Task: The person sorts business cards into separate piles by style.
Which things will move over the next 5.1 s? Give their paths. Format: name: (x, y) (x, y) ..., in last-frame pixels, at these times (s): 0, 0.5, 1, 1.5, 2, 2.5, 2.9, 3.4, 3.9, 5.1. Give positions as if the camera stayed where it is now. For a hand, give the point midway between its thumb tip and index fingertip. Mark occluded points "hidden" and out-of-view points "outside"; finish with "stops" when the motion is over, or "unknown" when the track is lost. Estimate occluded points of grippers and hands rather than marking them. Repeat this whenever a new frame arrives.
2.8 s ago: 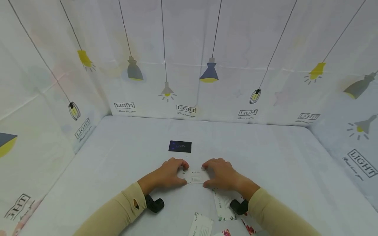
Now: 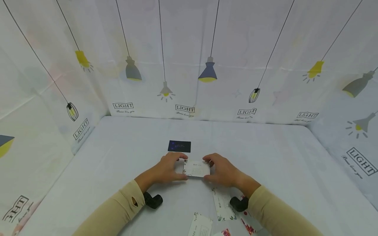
white card with green leaves: (197, 168) (202, 156) (204, 151) stops
white card with green leaves: (223, 205) (223, 205) (223, 205) (223, 205) (223, 205) (223, 205) (223, 205) (223, 205) (223, 205) (218, 192)
left hand: (193, 167) (198, 155) (201, 149) (201, 147) (201, 147) (201, 146) (200, 146) (200, 146) (204, 147) (218, 181)
right hand: (207, 167) (214, 156) (217, 150) (216, 149) (216, 148) (215, 147) (214, 147) (215, 148) (216, 151) (221, 169)

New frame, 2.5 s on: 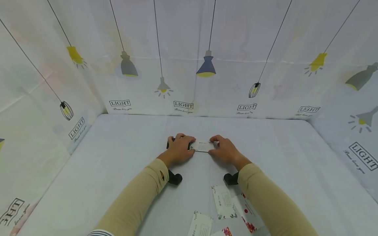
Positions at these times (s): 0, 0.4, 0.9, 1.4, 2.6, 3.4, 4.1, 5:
white card with green leaves: (224, 202) (224, 202) (224, 202) (224, 202) (218, 190) (215, 178) (212, 173) (212, 173)
left hand: (200, 143) (200, 143) (200, 144) (203, 145) (218, 179) (215, 173) (208, 173) (212, 171)
right hand: (214, 145) (214, 145) (214, 145) (215, 148) (221, 167) (219, 169) (223, 164) (221, 171)

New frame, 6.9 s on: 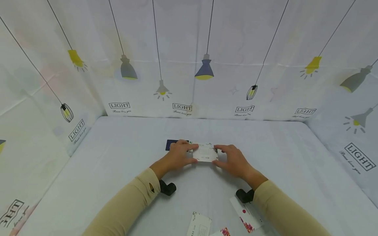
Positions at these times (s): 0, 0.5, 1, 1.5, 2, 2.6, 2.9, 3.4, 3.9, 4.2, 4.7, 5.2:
white card with green leaves: (205, 153) (201, 149) stops
white card with green leaves: (200, 226) (200, 226) (200, 226) (200, 226) (200, 226) (200, 226) (200, 226) (197, 226) (192, 208) (192, 202) (193, 194) (193, 190)
left hand: (203, 153) (200, 147) (198, 146) (198, 145) (198, 145) (202, 154) (202, 168) (196, 178) (197, 182) (199, 187) (195, 180) (194, 188)
right hand: (218, 153) (213, 148) (212, 146) (212, 146) (212, 146) (210, 153) (208, 170) (197, 202) (199, 190) (201, 187) stops

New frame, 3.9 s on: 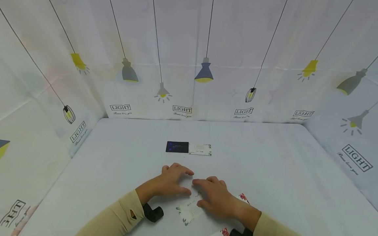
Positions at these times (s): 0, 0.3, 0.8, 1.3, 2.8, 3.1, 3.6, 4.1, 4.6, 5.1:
white card with green leaves: (192, 208) (192, 203) (193, 195) (193, 191) (194, 188) (196, 179) (199, 163) (201, 152) (201, 150) (201, 149)
left hand: (197, 182) (199, 188) (195, 181) (194, 188) (195, 185) (195, 177) (198, 162) (200, 152) (201, 148) (200, 147)
right hand: (199, 191) (201, 188) (201, 189) (202, 188) (203, 186) (206, 178) (211, 163) (213, 153) (213, 149) (212, 147)

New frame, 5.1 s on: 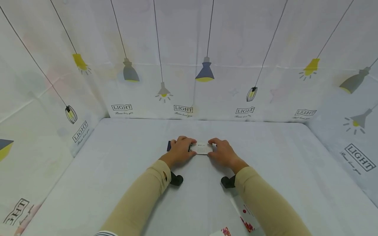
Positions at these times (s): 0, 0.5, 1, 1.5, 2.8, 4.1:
white card with red flowers: (246, 214) (246, 214) (246, 214) (246, 214) (246, 214) (234, 203)
left hand: (201, 146) (201, 146) (201, 146) (201, 146) (226, 176) (226, 185)
right hand: (213, 147) (213, 147) (213, 147) (213, 146) (236, 188) (237, 184)

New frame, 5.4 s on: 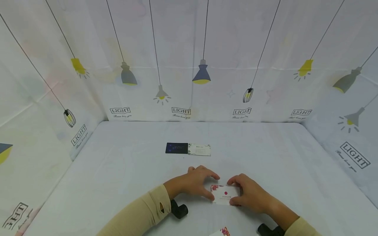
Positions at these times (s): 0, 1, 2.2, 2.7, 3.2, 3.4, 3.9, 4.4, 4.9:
white card with red flowers: (225, 195) (226, 180) (224, 153) stops
left hand: (221, 187) (221, 177) (220, 152) (219, 151) (219, 150) (219, 150) (221, 150) (228, 167) (224, 195)
right hand: (231, 191) (234, 178) (235, 153) (234, 152) (233, 151) (232, 151) (233, 151) (233, 171) (229, 212)

